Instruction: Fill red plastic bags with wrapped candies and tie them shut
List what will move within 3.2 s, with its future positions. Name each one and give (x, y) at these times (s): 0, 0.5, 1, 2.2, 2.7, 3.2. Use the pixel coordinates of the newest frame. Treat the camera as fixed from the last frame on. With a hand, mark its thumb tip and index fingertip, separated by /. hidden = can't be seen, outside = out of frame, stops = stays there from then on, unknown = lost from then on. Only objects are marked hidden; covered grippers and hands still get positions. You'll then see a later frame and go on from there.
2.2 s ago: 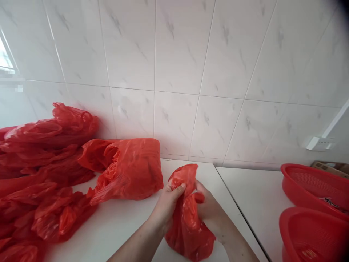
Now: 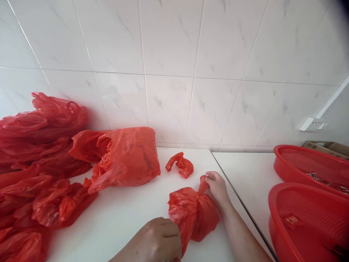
red plastic bag: (194, 213) (199, 202) (106, 209) (66, 191) stops
red plastic bag: (182, 165) (182, 165) (182, 165) (181, 166) (181, 173) (188, 179)
left hand: (180, 250)/outside (203, 247)/(201, 198) (55, 229)/(97, 202) unknown

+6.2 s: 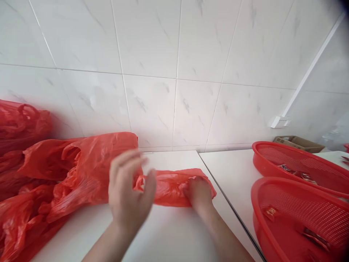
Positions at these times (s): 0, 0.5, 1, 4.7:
red plastic bag: (174, 187) (172, 200) (180, 199) (179, 197)
left hand: (152, 172)/(145, 161) (159, 208)/(165, 194) (164, 203)/(173, 199) (157, 189)/(155, 183)
right hand: (188, 189)/(189, 191) (186, 201)/(191, 203) (188, 178)/(190, 185) unknown

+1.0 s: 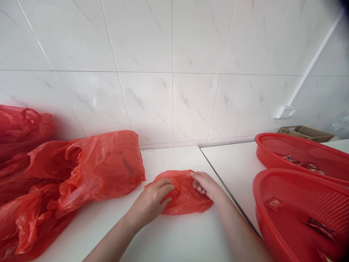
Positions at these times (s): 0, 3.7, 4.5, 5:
handful of wrapped candies: (321, 229) hidden (183, 195) (183, 195)
left hand: (165, 197)/(174, 194) (157, 184)/(156, 179) stops

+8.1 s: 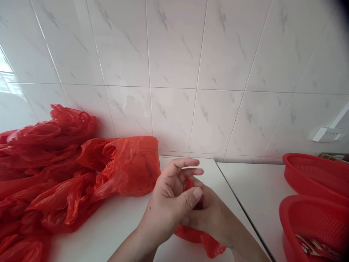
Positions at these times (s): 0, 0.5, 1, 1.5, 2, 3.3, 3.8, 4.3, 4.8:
red plastic bag: (197, 229) (204, 218) (207, 218) (204, 218) (209, 215) outside outside stops
large red bag stuffed with bags: (125, 166) (125, 166) (125, 166) (125, 166) (125, 166) (125, 166) (125, 166) (143, 169) (153, 170)
left hand: (201, 188)/(195, 164) (195, 198)/(203, 190) (195, 182)/(192, 188) (193, 186)/(191, 191) (187, 219)/(186, 227) (63, 255)/(91, 248) (97, 184)/(103, 172) (128, 182)/(131, 175) (137, 172)/(144, 163)
right hand: (179, 215)/(174, 191) (199, 170)/(200, 187) (214, 186)/(196, 185) (202, 183)/(196, 183) (210, 178)/(208, 175) unknown

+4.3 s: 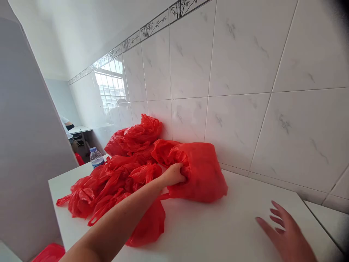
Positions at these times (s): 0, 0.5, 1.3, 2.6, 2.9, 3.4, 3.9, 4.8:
large red bag stuffed with bags: (196, 172) (210, 176) (179, 167) stops
red plastic bag: hidden hidden (244, 185) (216, 185) (225, 207) (253, 228) outside (269, 261)
bunch of crumpled red plastic bags: hidden (207, 166) (249, 169) (254, 184) stops
left hand: (184, 180)/(186, 174) (196, 174)/(202, 167) (223, 181)/(235, 167) (215, 197)/(218, 180) (225, 205)/(222, 196) (215, 192)/(218, 198) outside/(257, 243) (227, 200)/(224, 204)

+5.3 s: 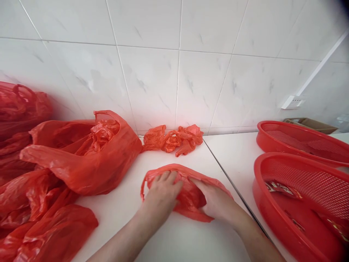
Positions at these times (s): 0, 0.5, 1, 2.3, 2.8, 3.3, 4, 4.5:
red plastic bag: (187, 191) (184, 186) (175, 182) (177, 182) (177, 182) (184, 184) (186, 189) (184, 187)
handful of red and gold wrapped candies: (333, 226) (333, 226) (333, 226) hidden (302, 224) (288, 196) (186, 186) (186, 186)
left hand: (177, 202)/(183, 195) (176, 196)/(180, 188) unknown
right hand: (202, 204)/(189, 179) (210, 170)/(209, 176) (201, 183)/(195, 173) unknown

